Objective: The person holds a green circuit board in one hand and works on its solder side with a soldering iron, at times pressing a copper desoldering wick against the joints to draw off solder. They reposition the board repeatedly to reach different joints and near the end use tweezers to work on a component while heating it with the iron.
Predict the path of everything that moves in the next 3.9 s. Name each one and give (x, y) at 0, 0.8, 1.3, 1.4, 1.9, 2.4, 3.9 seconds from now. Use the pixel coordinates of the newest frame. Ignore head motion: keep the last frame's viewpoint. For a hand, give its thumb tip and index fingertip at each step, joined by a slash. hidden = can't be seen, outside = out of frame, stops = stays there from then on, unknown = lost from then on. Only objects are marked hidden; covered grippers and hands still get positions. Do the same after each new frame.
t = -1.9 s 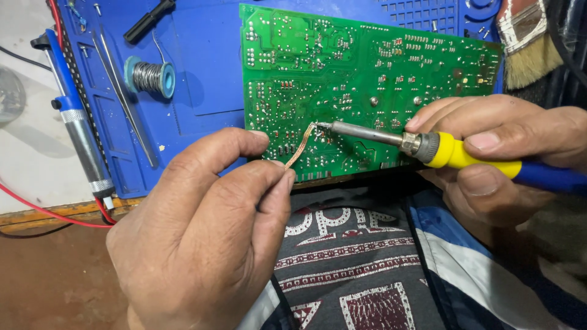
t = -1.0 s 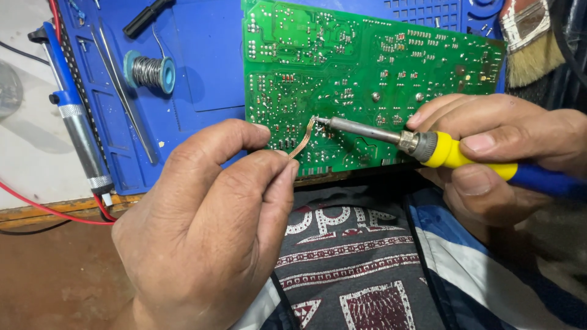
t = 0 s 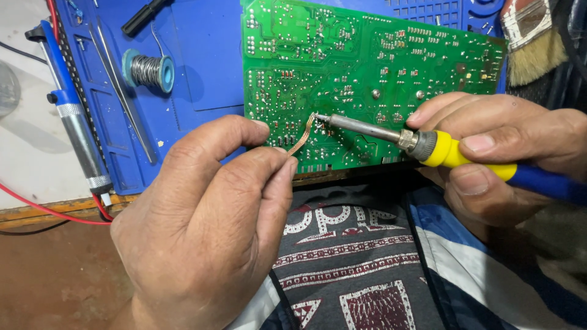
yellow and blue soldering iron: (446, 149) (449, 150) (454, 153) (453, 154) (454, 155) (451, 160) (444, 178)
copper desoldering wick on teal spool: (301, 141) (300, 141) (296, 143) (299, 143) (208, 166) (226, 138) hidden
left hand: (287, 153)/(281, 151) (286, 155)/(278, 152) (274, 150)/(275, 158) (274, 151)/(276, 159) (194, 122)/(181, 123) (236, 108)/(232, 103) (245, 110)/(234, 99)
right hand: (468, 169)/(476, 144) (470, 167)/(479, 147) (465, 162)/(480, 161) (468, 165)/(481, 160) (476, 172)/(485, 154) (482, 179)/(491, 159) (447, 185)/(475, 190)

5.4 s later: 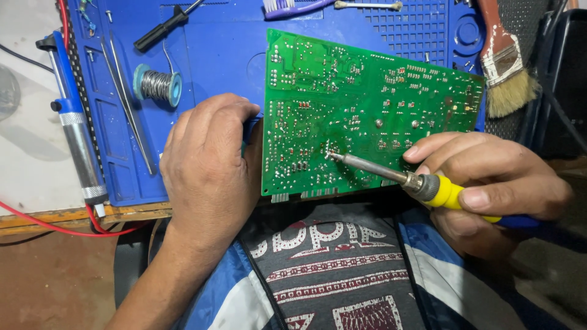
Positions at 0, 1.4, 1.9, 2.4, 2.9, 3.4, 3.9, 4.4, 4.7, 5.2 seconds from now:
green circuit board: (367, 116) (367, 116) (364, 118) (368, 150) (356, 129) (346, 132) (338, 133) stops
yellow and blue soldering iron: (445, 192) (445, 196) (446, 201) (420, 229) (430, 242) (427, 246) (423, 247) (416, 241) (420, 242) (423, 242)
left hand: (263, 123)/(252, 114) (260, 119)/(247, 112) (270, 128)/(255, 49) (252, 186)/(222, 102) (266, 213)/(229, 157) (272, 228)/(227, 192) (279, 230)/(235, 198) stops
right hand: (457, 215)/(474, 200) (454, 215)/(470, 203) (455, 215)/(477, 209) (440, 253)/(442, 236) (445, 269)/(457, 248) (434, 270)/(450, 252) (427, 277)/(441, 249) (427, 269)/(436, 247) (431, 269)/(442, 249) (433, 270)/(439, 246)

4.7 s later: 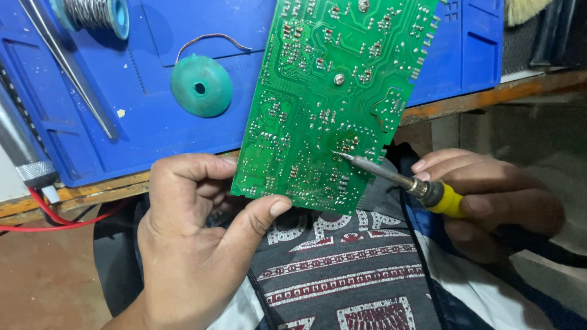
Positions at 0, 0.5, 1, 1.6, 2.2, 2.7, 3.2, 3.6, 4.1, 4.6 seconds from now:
yellow and blue soldering iron: (447, 200) (449, 200) (446, 201) (444, 200) (442, 200) (445, 196) (445, 196) (438, 197) stops
left hand: (281, 203)/(222, 168) (284, 203)/(223, 167) (282, 206)/(229, 169) (282, 208)/(233, 170) (287, 203)/(297, 199) (278, 169)/(298, 143) (292, 182)/(307, 156) (313, 187)/(316, 195) (291, 203)/(310, 207) (289, 202)/(306, 208)
right hand: (458, 229)/(475, 206) (459, 229)/(471, 203) (459, 234)/(474, 204) (454, 230)/(469, 202) (454, 227)/(470, 199) (453, 223)/(470, 196) (459, 209)/(473, 206) (450, 213)/(450, 199) (457, 198)/(432, 206) (446, 228)/(458, 200)

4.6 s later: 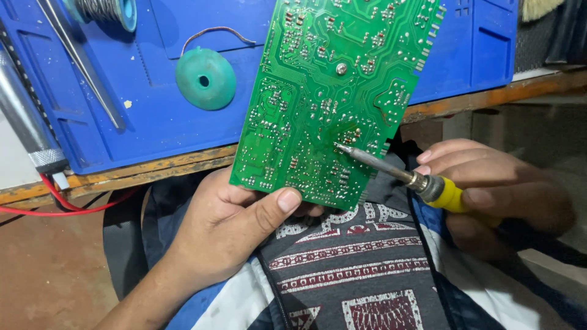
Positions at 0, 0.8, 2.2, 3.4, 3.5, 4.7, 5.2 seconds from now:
right hand: (457, 226)/(472, 197) (459, 228)/(473, 199) (460, 231)/(473, 198) (458, 227)/(470, 196) (451, 222)/(471, 192) (448, 230)/(458, 199) (452, 230)/(464, 200)

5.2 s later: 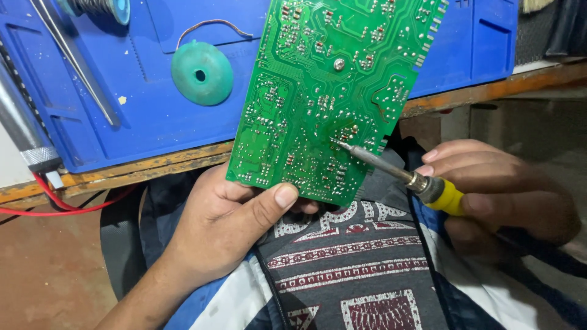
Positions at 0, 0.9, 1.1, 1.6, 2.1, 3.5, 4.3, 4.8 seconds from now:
yellow and blue soldering iron: (448, 197) (451, 198) (448, 196) (446, 195) (446, 196) (494, 160) hidden hidden
right hand: (454, 228)/(467, 198) (458, 228)/(470, 198) (459, 232)/(472, 198) (456, 230)/(473, 199) (458, 233)/(470, 199) (526, 172)/(520, 152) unknown

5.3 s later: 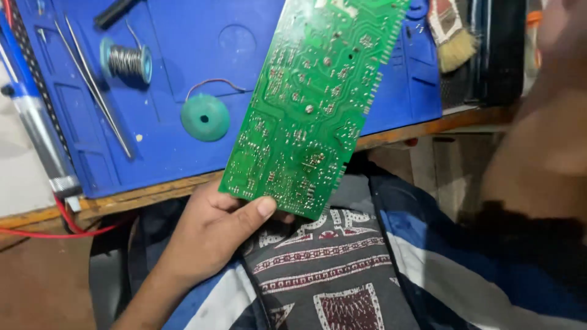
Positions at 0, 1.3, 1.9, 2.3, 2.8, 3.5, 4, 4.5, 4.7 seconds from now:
green circuit board: (314, 92) (303, 119) stops
yellow and blue soldering iron: hidden (413, 211) (400, 214) (398, 215) (401, 213) (409, 212) (399, 215) stops
left hand: (270, 206)/(284, 218) (258, 216)/(254, 232) (256, 216)/(266, 222) (256, 214)/(250, 230) (257, 215)/(253, 230) (258, 213)/(253, 229) (258, 214)/(257, 227) (258, 214)/(256, 227) (258, 215)/(269, 219)
right hand: outside/(552, 96) (436, 206)/(406, 202) (410, 232)/(425, 212) (410, 229)/(423, 210) (409, 227)/(426, 208) (419, 226)/(409, 205) (413, 240)/(421, 212) (413, 238)/(423, 212) (413, 235)/(424, 211)

